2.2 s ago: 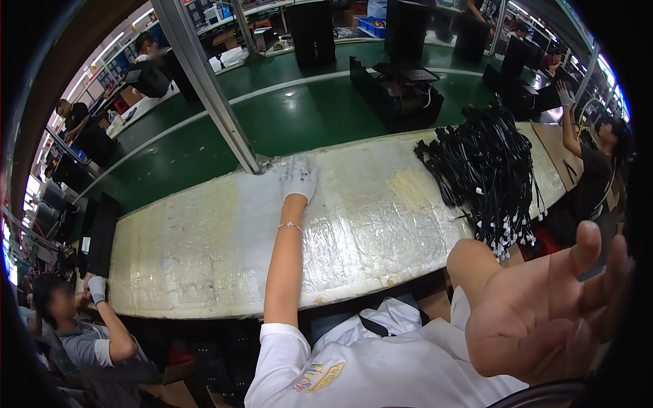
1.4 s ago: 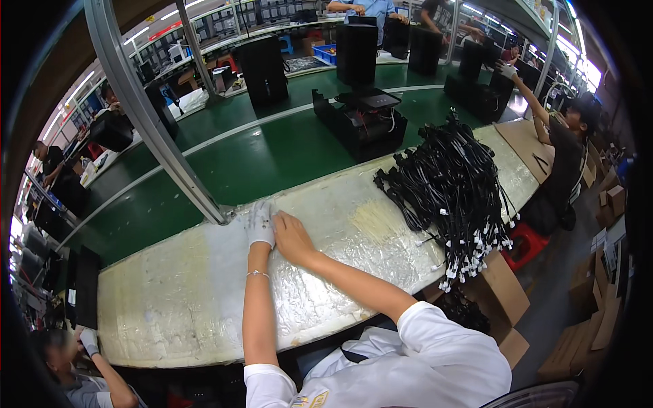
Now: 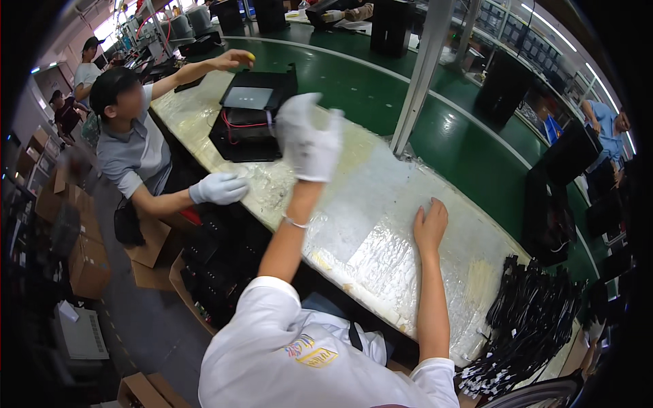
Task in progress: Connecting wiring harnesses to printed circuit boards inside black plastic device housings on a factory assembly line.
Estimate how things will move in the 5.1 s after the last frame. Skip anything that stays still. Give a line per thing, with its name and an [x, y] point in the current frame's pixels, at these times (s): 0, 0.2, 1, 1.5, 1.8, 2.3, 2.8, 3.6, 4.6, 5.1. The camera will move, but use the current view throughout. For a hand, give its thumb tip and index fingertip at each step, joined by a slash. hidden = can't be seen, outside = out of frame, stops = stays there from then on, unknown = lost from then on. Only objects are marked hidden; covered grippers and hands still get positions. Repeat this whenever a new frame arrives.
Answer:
black plastic device housing: [253, 120] [253, 120] [313, 180] [374, 222] [429, 229] [432, 215] stops
black cover panel with circuit board: [255, 92] [255, 92] [318, 153] [383, 252] [432, 264] [448, 212] [384, 302] [390, 303] stops
black cable with white connector: hidden hidden hidden hidden hidden hidden hidden hidden [574, 290] [469, 208]
left hand: [337, 110]/[317, 97] [298, 137]/[284, 138] [301, 158]/[288, 147] [368, 267]/[350, 234] [403, 269]/[398, 240] [437, 190]/[428, 175] [337, 314]/[348, 295] [338, 296]/[346, 271] [427, 283]/[440, 270] [477, 144]/[485, 162]
right hand: [423, 209]/[433, 198] [412, 207]/[425, 194] [356, 207]/[355, 191] [417, 310]/[421, 300] [423, 331]/[426, 321] [486, 239]/[499, 219] [429, 342]/[425, 327] [557, 316]/[564, 322] [570, 297]/[569, 301] [432, 288]/[408, 290]

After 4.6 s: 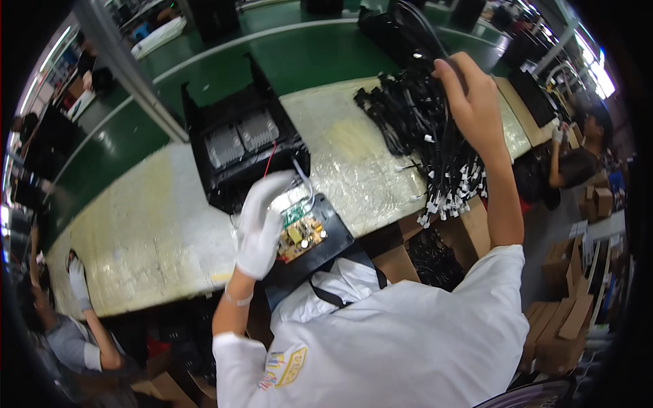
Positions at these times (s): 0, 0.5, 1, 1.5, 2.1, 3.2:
black cable with white connector: [434, 51] [223, 119] [276, 130] [290, 135] [283, 137] [266, 116]
left hand: [278, 206]/[287, 179] [166, 75]/[198, 72] [229, 68]/[261, 66] [258, 77]/[281, 72] [243, 86]/[271, 81] [289, 171]/[286, 164]
right hand: [440, 61]/[445, 66] [305, 196]/[294, 218] [311, 209]/[314, 204] [311, 209]/[312, 206] [318, 211]/[317, 211] [343, 157]/[341, 154]

